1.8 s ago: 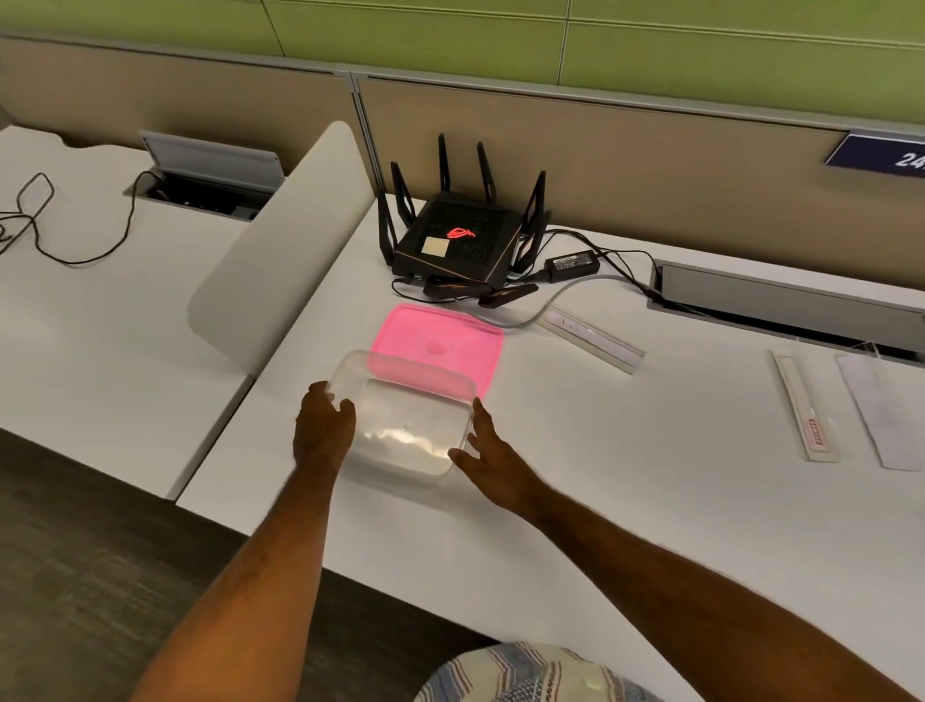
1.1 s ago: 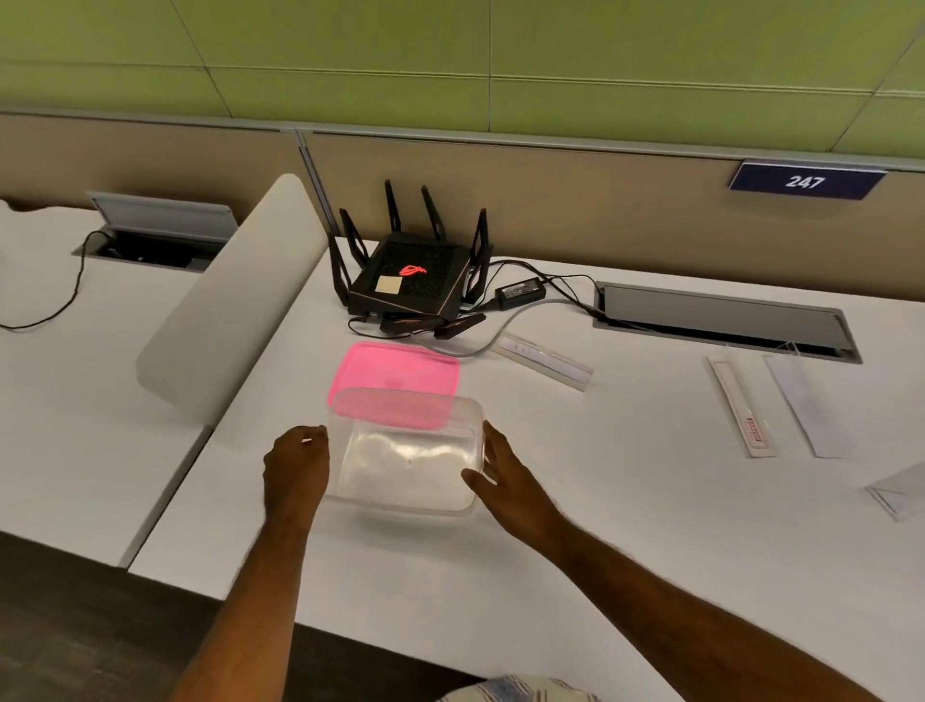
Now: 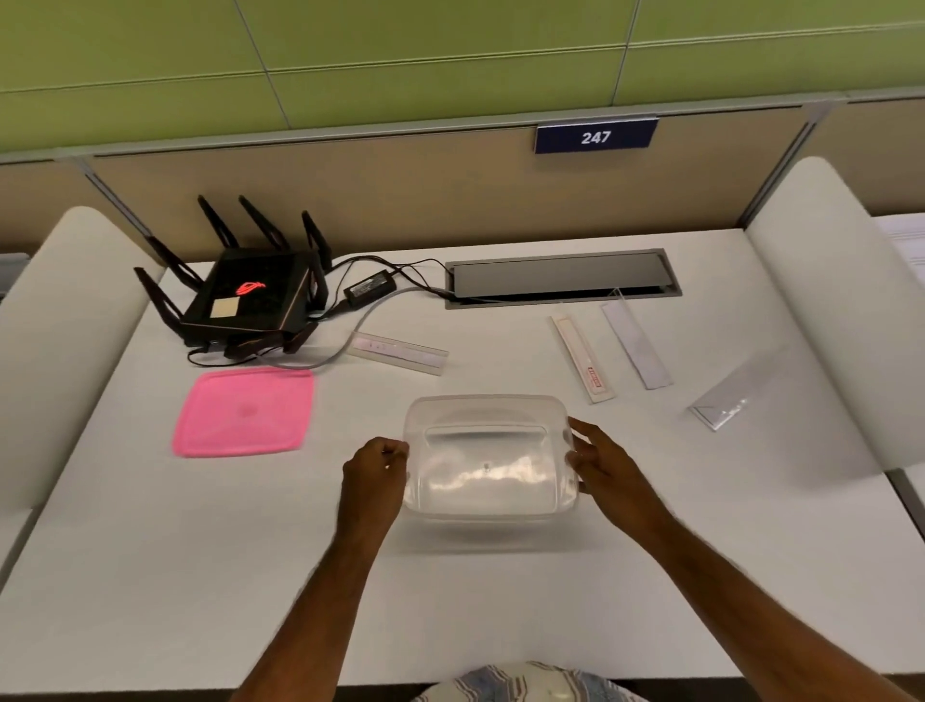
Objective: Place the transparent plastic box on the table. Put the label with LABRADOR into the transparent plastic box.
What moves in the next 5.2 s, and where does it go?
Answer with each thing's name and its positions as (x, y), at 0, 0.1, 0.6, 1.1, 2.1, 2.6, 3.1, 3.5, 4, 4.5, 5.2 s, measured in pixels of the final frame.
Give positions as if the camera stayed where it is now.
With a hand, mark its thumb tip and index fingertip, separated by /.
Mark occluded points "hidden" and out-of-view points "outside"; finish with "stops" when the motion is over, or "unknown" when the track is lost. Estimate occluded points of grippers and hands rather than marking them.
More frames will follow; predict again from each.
transparent plastic box: (488, 459) (503, 464) (527, 494) (519, 497) stops
LABRADOR label in clear holder: (397, 353) (397, 353) (397, 353) (397, 353) (397, 353) (397, 353) (396, 350) (405, 346) (429, 352) (467, 369) (495, 400)
left hand: (399, 452)/(408, 454) (413, 457)/(420, 457) (443, 486)/(444, 492) (438, 482)/(430, 494) (372, 360)/(354, 346) (368, 348)/(335, 328) (367, 349)/(345, 333) (378, 354)/(361, 330) (395, 367)/(373, 313) (418, 383)/(406, 334) (450, 417)/(432, 366)
right hand: (570, 455)/(563, 421) (587, 465)/(579, 432) (602, 499)/(600, 463) (592, 502)/(606, 466) (488, 374)/(490, 364) (436, 372)/(445, 350) (440, 365)/(432, 361) (462, 355)/(450, 363) (493, 348)/(476, 359) (541, 356)/(526, 377) (578, 367)/(562, 374)

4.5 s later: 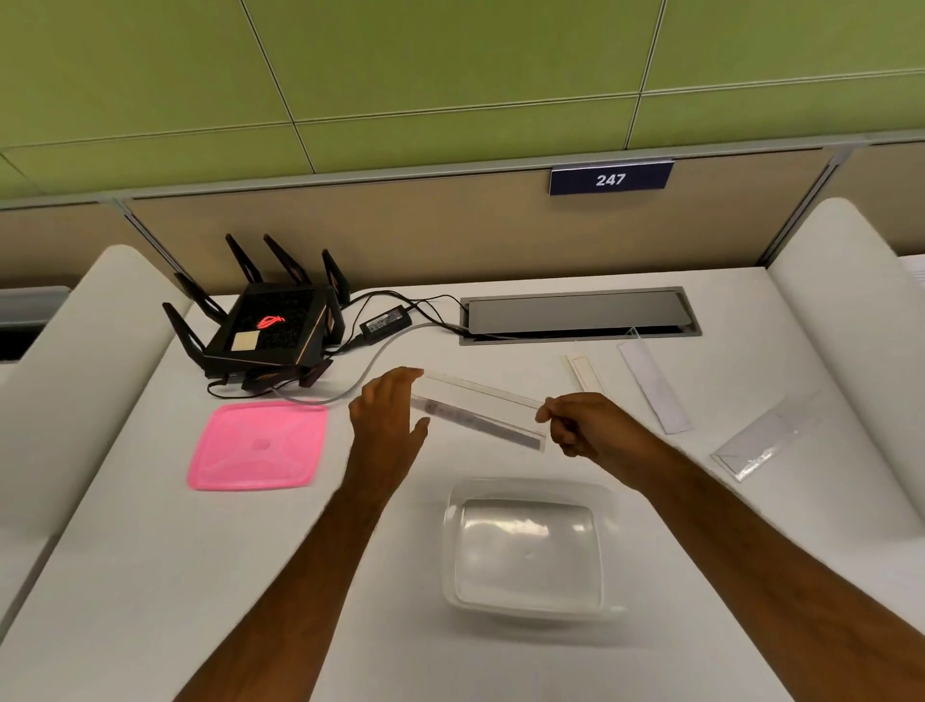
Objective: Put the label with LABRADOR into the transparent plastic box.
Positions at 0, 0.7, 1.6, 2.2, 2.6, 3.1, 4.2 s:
LABRADOR label in clear holder: (478, 412) (506, 446) (523, 444) (527, 468) (531, 515) (529, 530) (529, 523)
left hand: (429, 426)/(417, 376) (459, 462)/(443, 409) (478, 473)/(457, 418) (485, 497)/(460, 450) (489, 552)/(462, 502) (487, 530)/(473, 506) (443, 544)/(458, 534)
right hand: (553, 402)/(538, 424) (592, 416)/(575, 421) (585, 470)/(592, 417) (588, 483)/(596, 447) (589, 523)/(585, 491) (585, 529)/(580, 505) (595, 535)/(584, 525)

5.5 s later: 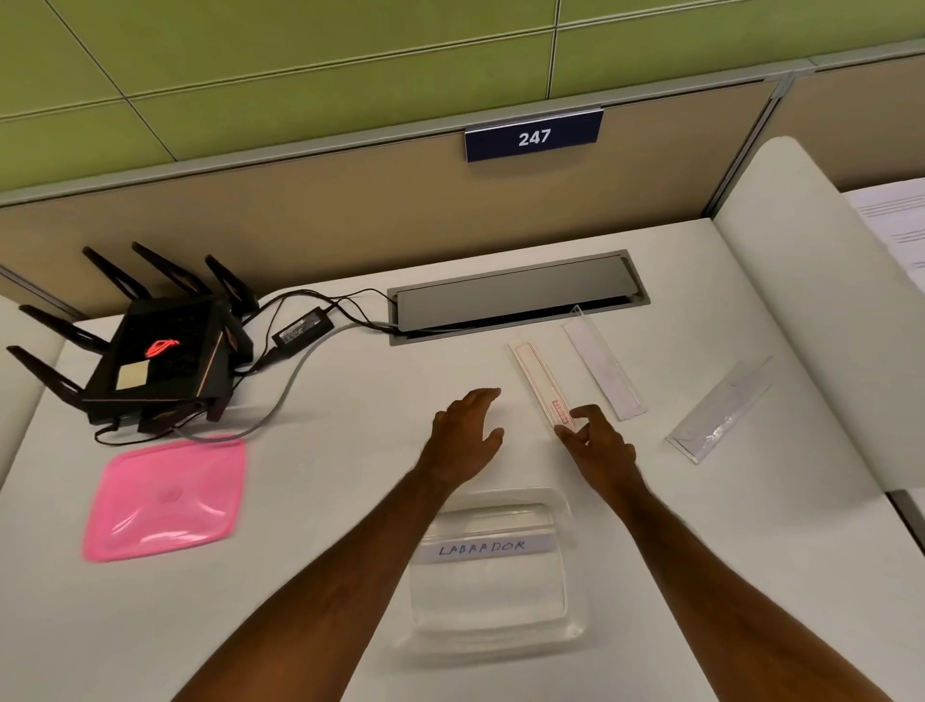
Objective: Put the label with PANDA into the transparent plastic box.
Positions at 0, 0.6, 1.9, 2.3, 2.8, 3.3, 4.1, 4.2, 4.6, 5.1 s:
PANDA label in clear holder: (543, 386) (529, 386) (484, 489) (470, 512) (473, 526) (474, 530) (489, 585) stops
left hand: (500, 427)/(495, 389) (505, 436)/(497, 378) (442, 511)/(427, 453) (429, 546)/(410, 481) (432, 567)/(414, 498) (434, 572)/(414, 505) (449, 635)/(426, 576) (448, 634)/(429, 577) (441, 611)/(437, 581) (436, 597)/(437, 574)
right hand: (558, 425)/(572, 419) (564, 413)/(558, 421) (575, 455)/(550, 457) (533, 553)/(530, 478) (543, 552)/(534, 492) (544, 555)/(536, 494) (539, 603)/(528, 547) (543, 601)/(529, 551) (544, 579)/(528, 551) (543, 573)/(528, 550)

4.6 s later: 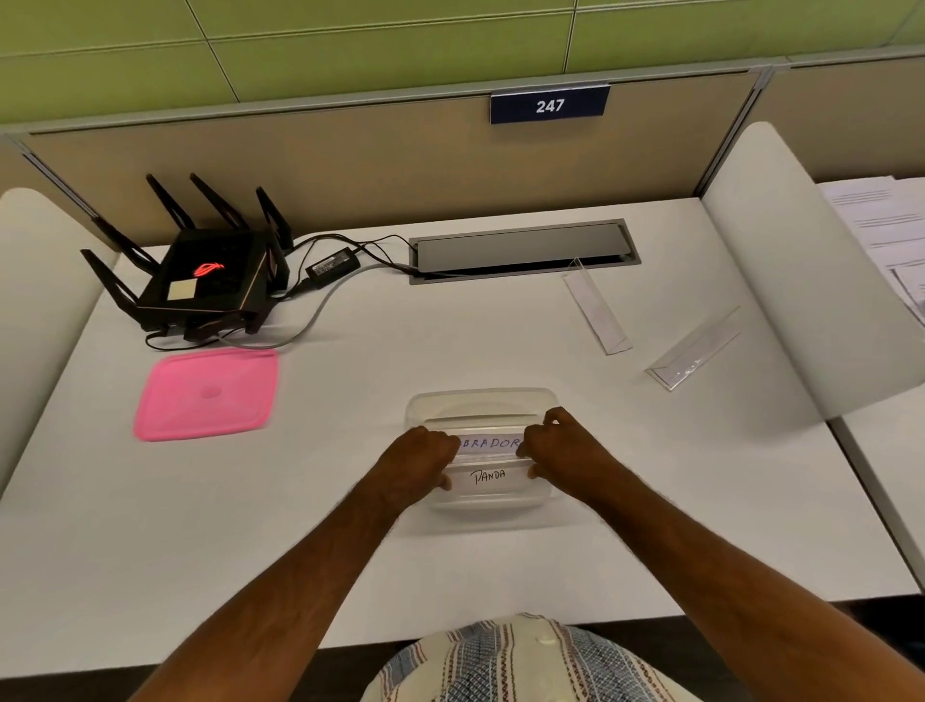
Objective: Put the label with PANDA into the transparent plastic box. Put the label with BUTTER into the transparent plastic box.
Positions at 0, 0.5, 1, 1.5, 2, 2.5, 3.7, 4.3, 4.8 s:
BUTTER label in clear holder: (596, 308) (596, 308) (596, 308) (596, 308) (596, 308) (589, 296) (504, 352) (482, 375) (477, 383)
left hand: (448, 480)/(445, 457) (443, 472)/(445, 455) (468, 450)/(464, 427) (527, 376)/(523, 366) (533, 355)/(532, 337) (533, 346)/(534, 323) (456, 353)/(461, 309) (434, 377)/(430, 334) (435, 406)/(429, 359)
right hand: (535, 460)/(522, 441) (534, 459)/(522, 443) (514, 458)/(515, 439) (584, 362)/(592, 357) (615, 330)/(627, 334) (619, 319)/(611, 327) (565, 347)/(542, 357) (545, 359)/(532, 375) (526, 392)/(533, 367)

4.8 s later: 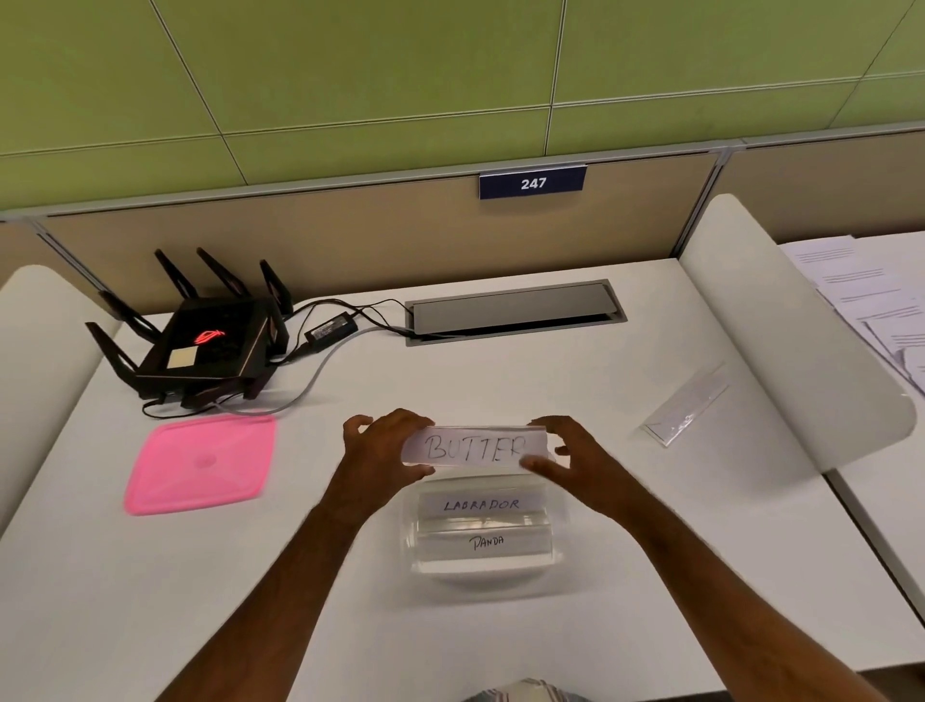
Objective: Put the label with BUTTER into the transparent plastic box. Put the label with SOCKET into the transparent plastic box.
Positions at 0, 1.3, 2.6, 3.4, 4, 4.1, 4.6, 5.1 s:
BUTTER label in clear holder: (476, 446) (481, 438) (487, 494) (483, 499) (488, 493) stops
left hand: (434, 472)/(427, 424) (433, 469)/(417, 422) (442, 497)/(438, 480) (413, 528)/(418, 518) (492, 452)/(488, 455) (514, 444)/(510, 445) (617, 423)/(613, 416) (648, 410)/(640, 430)
right hand: (525, 457)/(530, 431) (535, 458)/(535, 412) (540, 484)/(530, 474) (549, 476)/(530, 476) (555, 442)/(557, 447) (576, 431)/(577, 439) (665, 397)/(665, 397) (698, 362)/(710, 354)

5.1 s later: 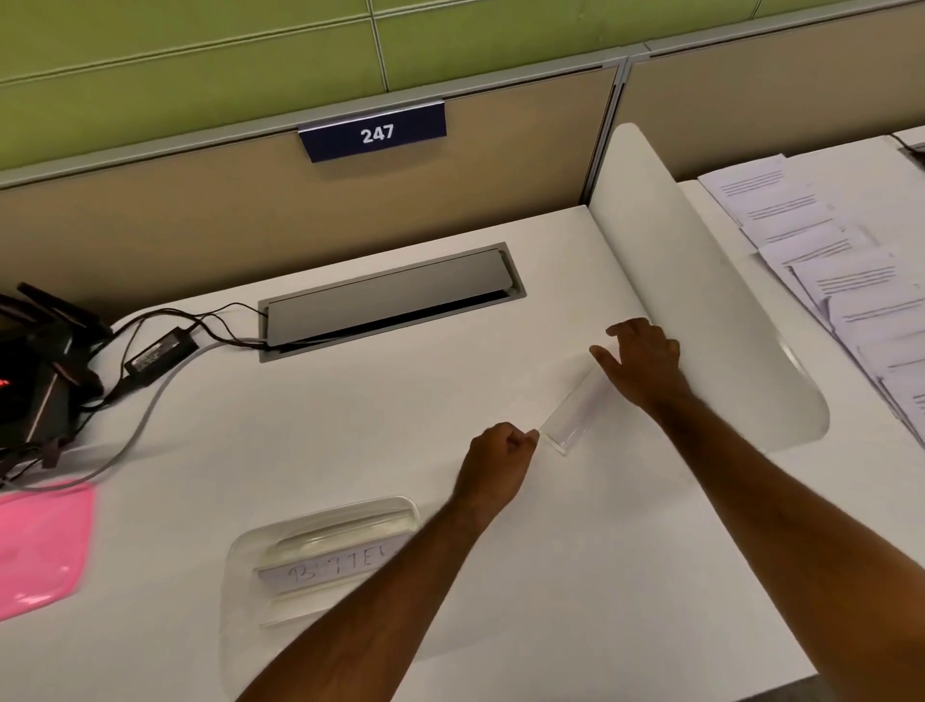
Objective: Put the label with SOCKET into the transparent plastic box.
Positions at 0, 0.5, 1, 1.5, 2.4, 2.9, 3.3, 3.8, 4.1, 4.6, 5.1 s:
SOCKET label in clear holder: (584, 401) (584, 401) (577, 381) (548, 382) (380, 451) (318, 454) (274, 489) (264, 537) (263, 542) (279, 545) (280, 549)
left hand: (532, 430)/(525, 454) (547, 426)/(558, 442) (552, 425)/(558, 434) (509, 440)/(520, 434) (390, 528)/(390, 511) (314, 561)/(314, 549) (186, 533)/(139, 481) (174, 617)/(175, 535) (181, 618)/(176, 533) (199, 626)/(188, 540) (206, 625)/(187, 546)
right hand: (597, 352)/(612, 338) (592, 353)/(611, 341) (590, 344)/(613, 326) (574, 370)/(610, 341) (356, 486)/(397, 435) (328, 484)/(344, 463) (332, 476)/(317, 473) (338, 494)/(317, 505) (330, 573)/(335, 497) (358, 573)/(355, 502) (354, 581)/(354, 507)

